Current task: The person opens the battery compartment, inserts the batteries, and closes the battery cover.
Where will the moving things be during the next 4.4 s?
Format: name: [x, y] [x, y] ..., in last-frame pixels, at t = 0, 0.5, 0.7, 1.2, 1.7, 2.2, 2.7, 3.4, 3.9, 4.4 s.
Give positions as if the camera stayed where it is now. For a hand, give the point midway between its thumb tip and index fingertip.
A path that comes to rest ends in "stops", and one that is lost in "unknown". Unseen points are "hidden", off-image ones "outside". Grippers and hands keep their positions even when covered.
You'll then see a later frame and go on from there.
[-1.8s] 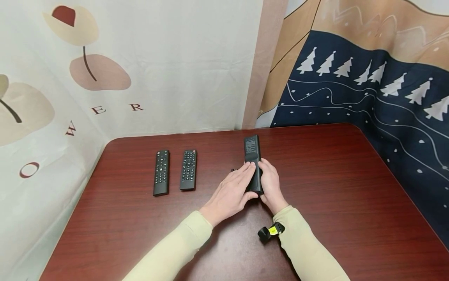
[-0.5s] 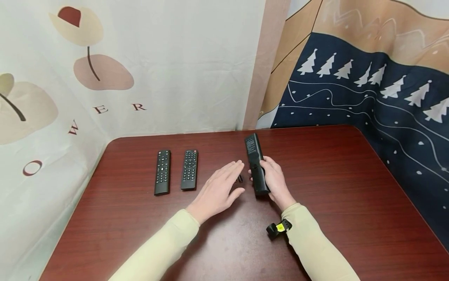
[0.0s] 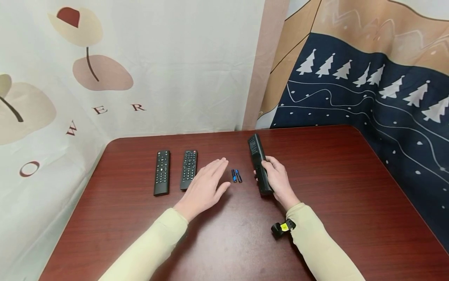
black remote with white buttons: [260, 165] [264, 164] [266, 163] [271, 164] [279, 165] [286, 166] [292, 166] [293, 167] [294, 167] [297, 167]
left hand: [222, 172] [203, 168] [196, 165] [183, 161] [169, 159] [161, 161] [158, 163] [158, 165] [156, 165] [153, 163]
right hand: [255, 159] [259, 160] [261, 161] [268, 161] [277, 160] [284, 161] [288, 162] [290, 164] [290, 163] [290, 158]

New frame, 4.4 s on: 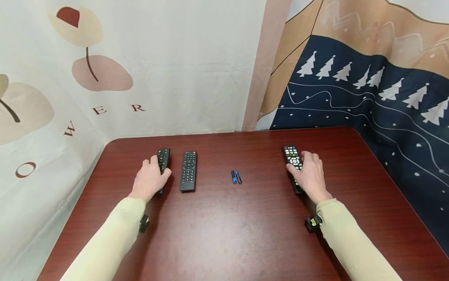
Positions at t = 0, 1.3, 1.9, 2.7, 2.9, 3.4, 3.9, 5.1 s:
long black remote with small dark buttons: [163, 170] [177, 164] [187, 163] [201, 164] [205, 164] [212, 169] [216, 172] [219, 168]
left hand: [153, 164] [168, 154] [176, 155] [191, 154] [194, 154] [202, 155] [205, 156] [209, 150]
right hand: [291, 159] [273, 159] [265, 161] [250, 165] [246, 167] [235, 171] [224, 176] [212, 188]

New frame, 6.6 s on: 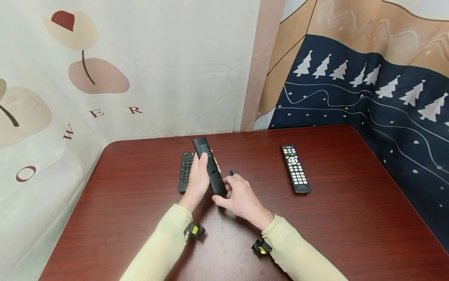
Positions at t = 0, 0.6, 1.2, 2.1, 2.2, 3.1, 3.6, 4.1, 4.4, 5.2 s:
long black remote with small dark buttons: [210, 167] [211, 167] [210, 167] [207, 166] [207, 166] [207, 167] [206, 167] [206, 167] [205, 166] [199, 168]
black battery cover: [218, 185] [219, 186] [220, 185] [234, 178] [236, 177] [251, 176] [254, 177] [254, 177] [254, 177] [258, 171]
left hand: [201, 150] [202, 151] [200, 151] [198, 152] [198, 152] [198, 152] [198, 153] [197, 152] [196, 151] [190, 153]
right hand: [212, 194] [214, 193] [216, 193] [232, 187] [233, 186] [247, 183] [253, 183] [254, 182] [254, 182] [242, 180]

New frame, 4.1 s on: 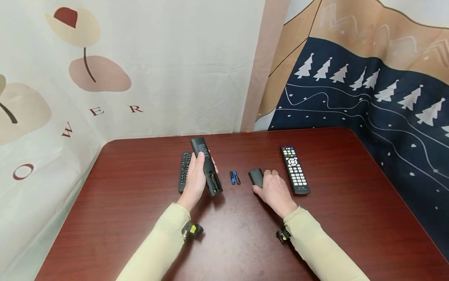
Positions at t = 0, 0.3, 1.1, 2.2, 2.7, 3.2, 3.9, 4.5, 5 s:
right hand: [254, 183] [254, 183] [243, 181] [230, 175] stops

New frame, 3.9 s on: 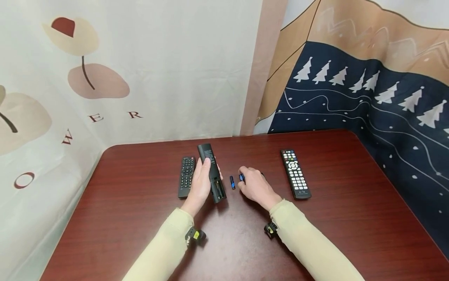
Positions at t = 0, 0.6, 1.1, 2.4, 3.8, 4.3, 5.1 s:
blue and black battery: [242, 178] [241, 177] [240, 177] [234, 179] [229, 183] [227, 184] [225, 186]
right hand: [234, 178] [234, 178] [233, 178] [227, 181] [222, 185] [220, 186] [217, 186]

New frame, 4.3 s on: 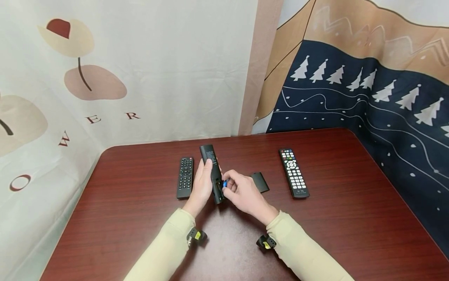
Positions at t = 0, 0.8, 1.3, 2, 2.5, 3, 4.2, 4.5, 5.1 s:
blue and black battery: [225, 184] [223, 186] [220, 187] [218, 188] [217, 189] [214, 189] stops
right hand: [219, 186] [215, 186] [213, 188] [212, 189] [210, 190] [208, 190] [208, 189] [212, 188] [220, 185]

